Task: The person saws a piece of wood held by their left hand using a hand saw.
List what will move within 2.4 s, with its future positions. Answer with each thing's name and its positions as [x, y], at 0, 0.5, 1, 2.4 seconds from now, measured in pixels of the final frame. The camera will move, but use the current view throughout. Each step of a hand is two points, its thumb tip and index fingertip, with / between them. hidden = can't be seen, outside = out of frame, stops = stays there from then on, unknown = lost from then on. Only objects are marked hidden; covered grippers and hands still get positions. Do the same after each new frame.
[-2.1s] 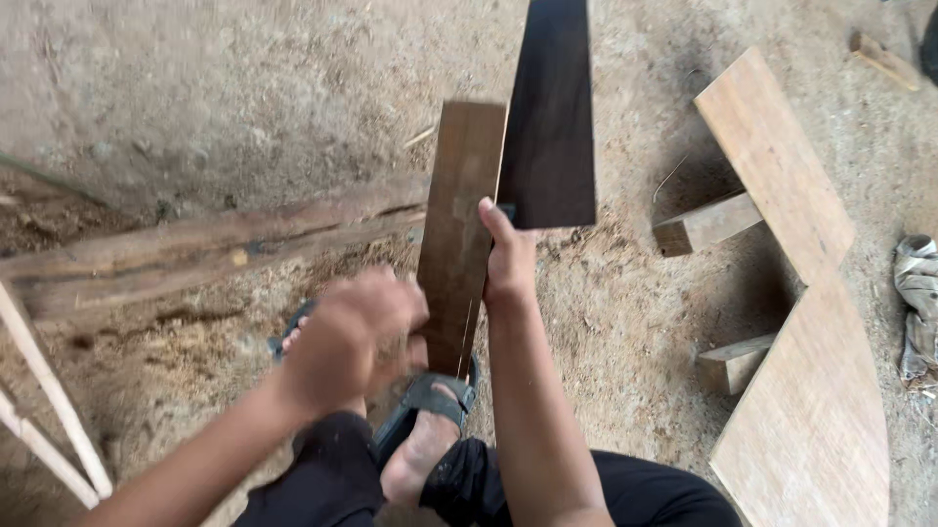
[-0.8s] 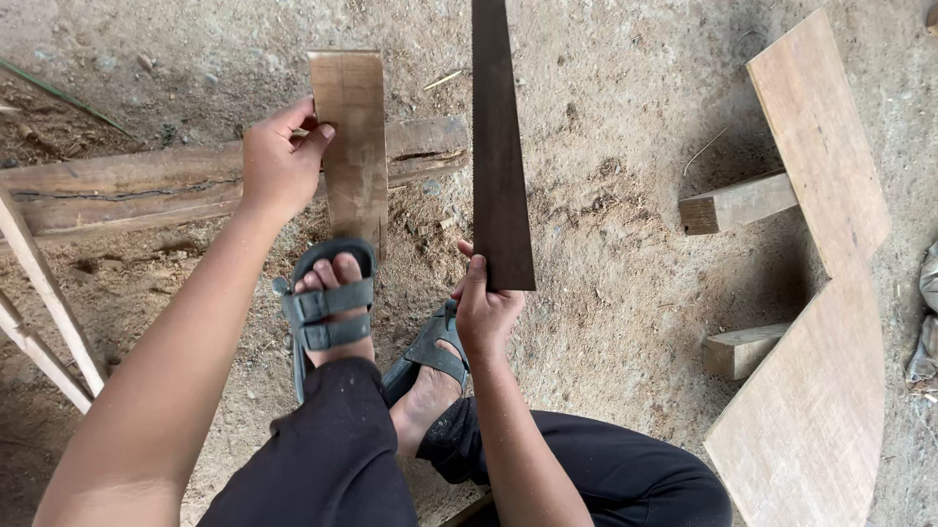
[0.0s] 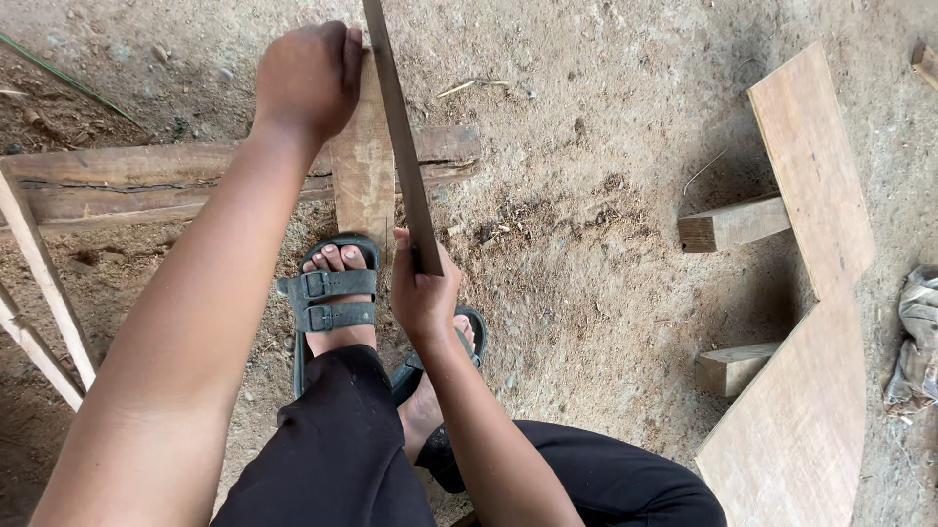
left hand: [355, 28]/[341, 60] [354, 25]/[341, 60] [350, 14]/[339, 34] [351, 12]/[338, 58]
right hand: [405, 239]/[402, 232] [394, 237]/[409, 203] [389, 241]/[405, 203] [403, 201]/[408, 171]

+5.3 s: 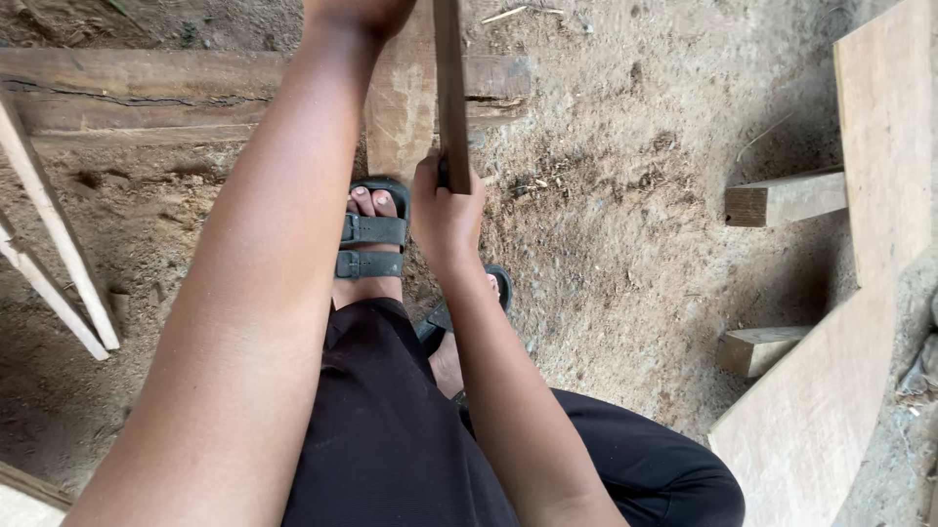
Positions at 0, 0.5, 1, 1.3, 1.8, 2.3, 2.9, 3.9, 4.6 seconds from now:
hand saw: [450, 73] [455, 68] [450, 53] [464, 80] [458, 68] [450, 72] [450, 39] [437, 47] [431, 64]
right hand: [429, 172]/[425, 188] [441, 181]/[432, 197] [433, 191]/[431, 210] [433, 201]/[429, 206] [439, 200]/[437, 205] [436, 201]/[435, 207] [432, 167]/[429, 187] [431, 205]/[431, 231] [428, 225]/[425, 222]

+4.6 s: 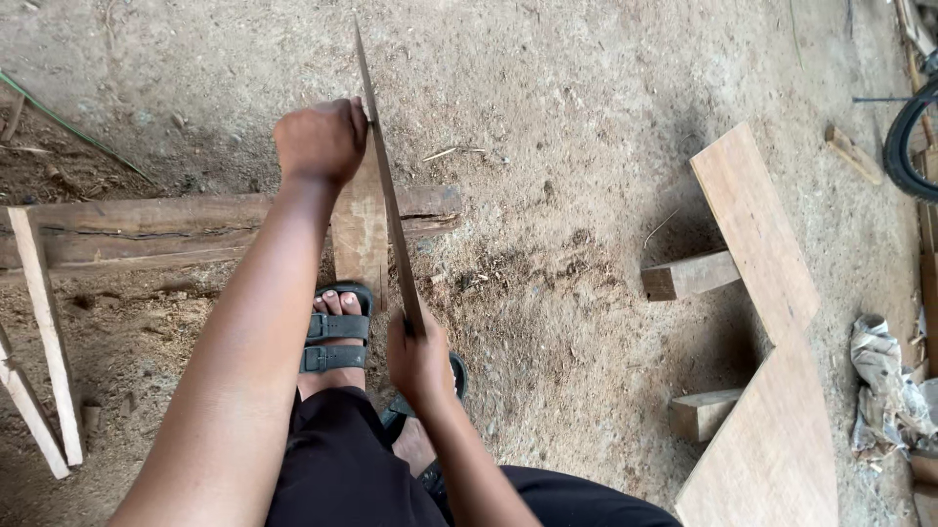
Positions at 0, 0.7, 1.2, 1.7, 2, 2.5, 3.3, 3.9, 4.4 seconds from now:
right hand: [396, 308]/[394, 308] [385, 314]/[392, 277] [396, 283]/[391, 297] [389, 273]/[387, 277] [381, 289]/[379, 285] [388, 305]/[398, 268] [384, 294]/[383, 293] stops

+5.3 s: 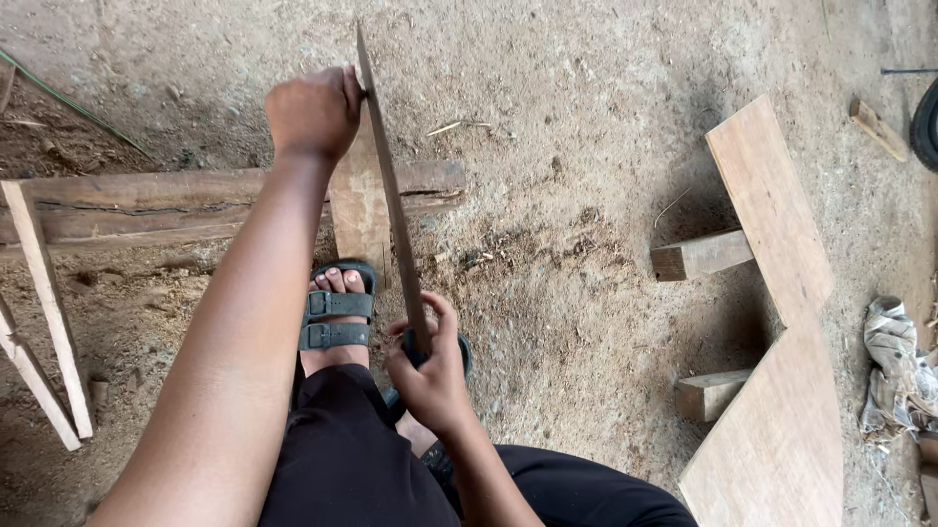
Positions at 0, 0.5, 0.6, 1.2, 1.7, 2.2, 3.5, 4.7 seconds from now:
hand saw: [391, 193] [396, 202] [399, 204] [385, 225] [390, 194] [393, 173] [384, 181] [399, 199]
right hand: [402, 344]/[423, 301] [412, 341]/[423, 317] [405, 334]/[400, 333] [386, 340]/[400, 305] [392, 321]/[400, 320] [390, 314]/[393, 322] [389, 318]/[392, 314] [402, 329]/[406, 345]

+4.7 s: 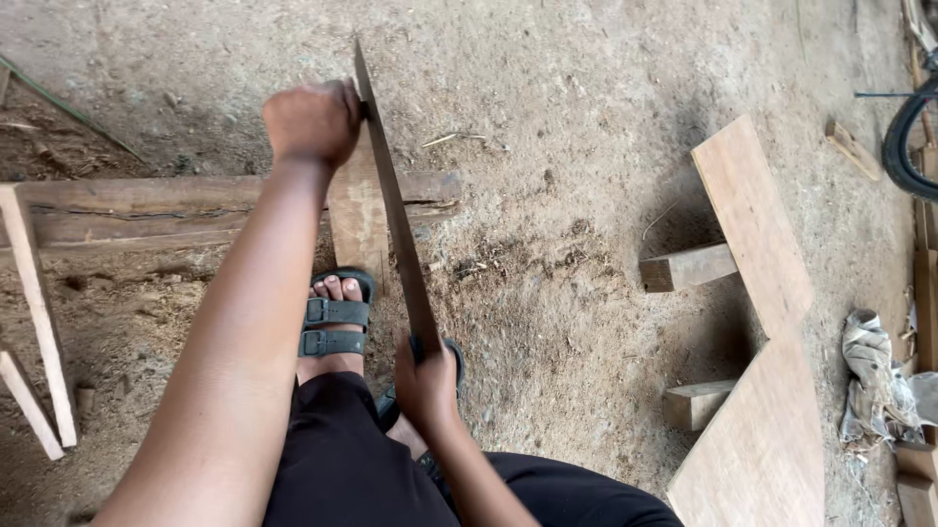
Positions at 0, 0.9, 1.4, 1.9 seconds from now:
hand saw: [393, 205] [376, 165] [382, 174] [383, 181]
right hand: [395, 332]/[399, 348] [386, 294]/[388, 298] [387, 310]/[388, 312] [394, 312]/[406, 282]

